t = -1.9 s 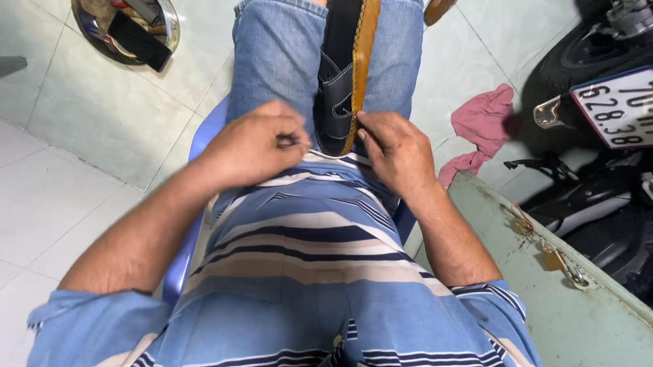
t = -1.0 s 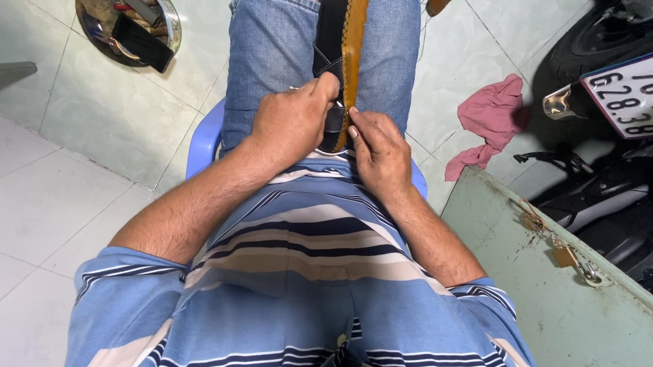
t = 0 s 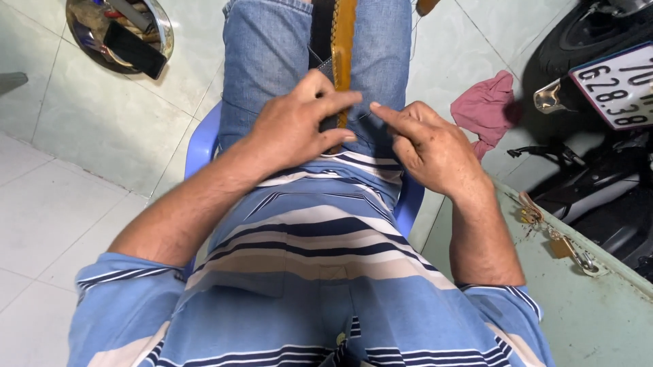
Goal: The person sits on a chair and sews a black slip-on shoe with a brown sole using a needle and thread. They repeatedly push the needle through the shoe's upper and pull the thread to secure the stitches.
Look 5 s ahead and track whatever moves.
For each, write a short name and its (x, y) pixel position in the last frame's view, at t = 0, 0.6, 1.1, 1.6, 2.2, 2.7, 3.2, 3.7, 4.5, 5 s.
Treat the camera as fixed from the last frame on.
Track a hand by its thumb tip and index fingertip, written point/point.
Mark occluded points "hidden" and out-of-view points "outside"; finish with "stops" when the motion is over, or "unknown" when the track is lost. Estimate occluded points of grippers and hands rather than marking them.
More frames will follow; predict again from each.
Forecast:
wooden-handled sewing awl: hidden (357, 126) (625, 104) (375, 117) (382, 121) (429, 91) (282, 102) outside (426, 58) (360, 111)
black sewing thread: (363, 110) (341, 123) (438, 116) (347, 115) (348, 117) (194, 104) hidden hidden hidden hidden
left hand: (352, 142)/(359, 94) (329, 135)/(335, 129) (319, 139)/(323, 133) (302, 172)/(318, 178) (313, 121)/(326, 99) (158, 80)/(143, 75) (307, 119)/(320, 100) outside (330, 117)/(324, 93) (322, 134)/(316, 101)
right hand: (402, 139)/(376, 107) (346, 130)/(350, 125) (646, 92)/(638, 94) (350, 118)/(353, 111) (350, 119)/(349, 115) (443, 84)/(445, 43) (382, 176)/(447, 22) (379, 79)/(330, 68) (415, 56)/outside (368, 120)/(345, 97)

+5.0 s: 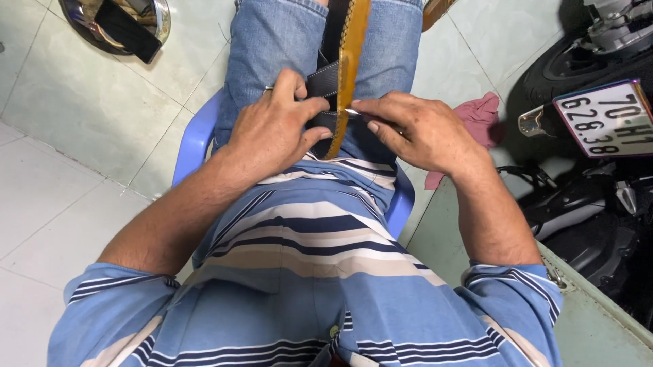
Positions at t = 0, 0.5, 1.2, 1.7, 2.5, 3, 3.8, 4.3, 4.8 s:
wooden-handled sewing awl: (367, 117) (365, 119) hidden hidden (350, 120) (348, 123) (382, 139) (406, 151) (361, 135)
black sewing thread: hidden hidden hidden hidden hidden hidden hidden (368, 134) (347, 130)
left hand: (327, 137)/(324, 104) (330, 128)/(323, 111) (337, 130)/(326, 117) (340, 127)/(332, 116) (336, 124)/(342, 117) (329, 108)/(327, 91) (318, 119)/(353, 100) (354, 137)/(359, 130) (333, 145)/(333, 142)
right hand: (375, 126)/(354, 102) (366, 123)/(349, 115) (376, 129)/(355, 116) (368, 135)/(364, 122) (348, 130)/(348, 115) (346, 136)/(349, 113) (374, 157)/(353, 126) (387, 164)/(383, 109) (356, 141)/(357, 132)

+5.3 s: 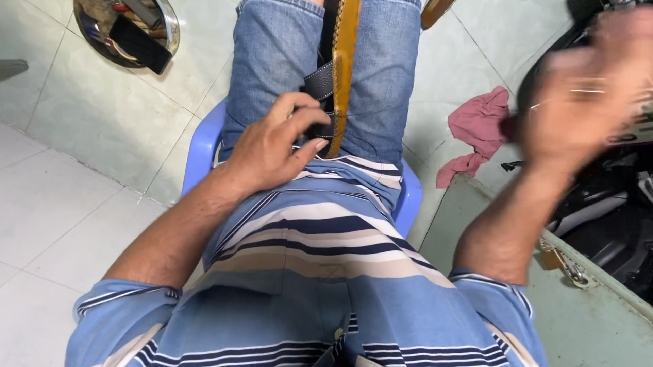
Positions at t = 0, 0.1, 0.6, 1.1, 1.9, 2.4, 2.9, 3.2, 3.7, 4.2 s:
black sandal with brown sole: (333, 73) (334, 72) (336, 64) (332, 70) (337, 67) (343, 65) (355, 55) (352, 53) (347, 59) (348, 65)
wooden-handled sewing awl: (597, 92) (468, 96) (378, 102) (381, 111) (380, 122) (364, 111) (376, 109) (382, 108) (364, 109) (366, 111)
black sewing thread: (439, 104) (392, 110) (409, 44) (411, 58) hidden hidden hidden hidden hidden hidden
left hand: (323, 146)/(326, 118) (314, 133)/(314, 109) (266, 86)/(308, 63) (312, 109)/(323, 93) (330, 147)/(336, 79) (341, 141)/(336, 53) (354, 134)/(357, 54) (354, 135)/(354, 52) (333, 127)/(331, 75) (313, 148)/(312, 147)
right hand: (583, 52)/(640, 22) (445, 93)/(444, 73) (351, 97)/(347, 94) (351, 109)/(347, 104) (381, 132)/(367, 108) (378, 116)/(353, 103) (378, 111)/(359, 97) (371, 104)/(359, 99) (363, 112)/(358, 103) (366, 116)/(358, 107)

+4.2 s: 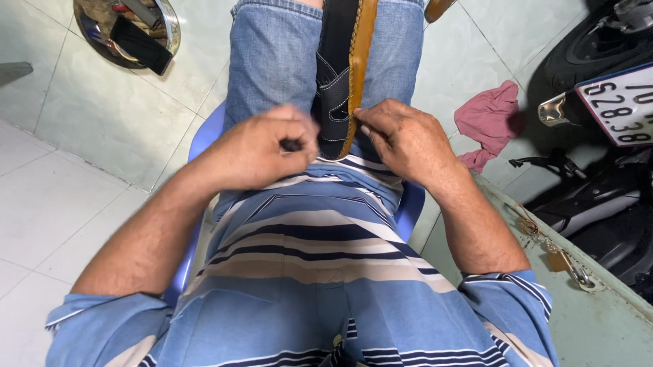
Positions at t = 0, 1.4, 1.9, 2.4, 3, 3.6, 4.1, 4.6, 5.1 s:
black sandal with brown sole: (344, 73) (344, 78) (342, 78) (341, 79) (340, 75) (335, 81) (336, 78) (330, 75) (332, 83)
wooden-handled sewing awl: (363, 120) (354, 123) (353, 125) (366, 125) (385, 125) (528, 117) (374, 126) (380, 115) (380, 128)
black sewing thread: hidden hidden hidden (363, 118) (349, 110) (438, 92) (387, 59) (393, 67) (388, 78)
left hand: (307, 162)/(307, 161) (329, 117)/(342, 99) (328, 117)/(338, 97) (322, 118)/(357, 97) (337, 122)/(341, 120) (323, 144)/(328, 139) (295, 144)/(295, 144) (324, 151)/(315, 112) (313, 134)/(322, 112)
right hand: (363, 126)/(355, 116) (356, 132)/(348, 117) (358, 134)/(352, 116) (399, 145)/(373, 119) (351, 128)/(347, 109) (578, 86)/(566, 90) (359, 123)/(358, 109) (350, 115)/(348, 111) (355, 132)/(355, 125)

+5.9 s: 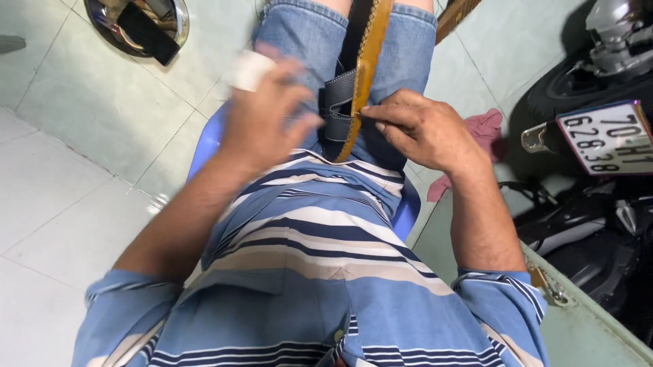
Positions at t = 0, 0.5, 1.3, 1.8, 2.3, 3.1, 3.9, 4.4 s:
wooden-handled sewing awl: (380, 120) (388, 120) hidden hidden hidden hidden hidden (405, 119)
left hand: (309, 114)/(306, 88) (358, 136)/(357, 89) (365, 136)/(366, 65) (345, 134)/(348, 105) (343, 128)/(343, 122) (338, 117)/(340, 103) (347, 110)/(376, 93) (318, 129)/(326, 100)
right hand: (385, 127)/(363, 110) (392, 122)/(372, 110) (383, 113)/(369, 108) (381, 127)/(371, 113) (376, 129)/(367, 116) (377, 126)/(368, 116) (396, 139)/(377, 110) (372, 121)/(375, 114)

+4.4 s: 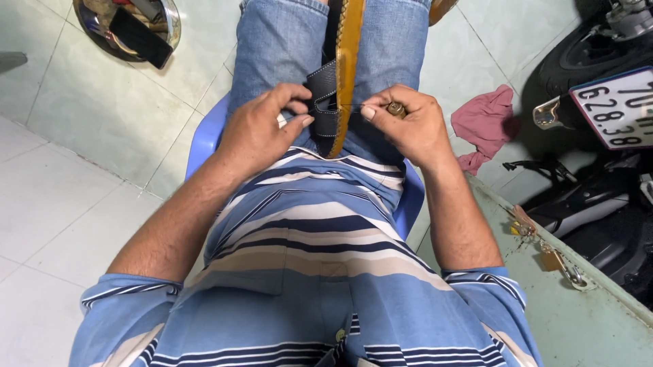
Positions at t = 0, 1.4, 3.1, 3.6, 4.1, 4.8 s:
black sandal with brown sole: (337, 75) (338, 75) (338, 75) (344, 73) (352, 73) (352, 70)
wooden-handled sewing awl: (396, 108) hidden (395, 96) (373, 115) hidden hidden
black sewing thread: (353, 106) (416, 96) hidden hidden hidden hidden
left hand: (305, 126)/(310, 95) (302, 129)/(305, 130) unknown
right hand: (362, 114)/(365, 106) (651, 19)/(605, 50) (407, 110)/(388, 83) (372, 117)/(357, 109) (385, 118)/(363, 108) (373, 109)/(360, 103)

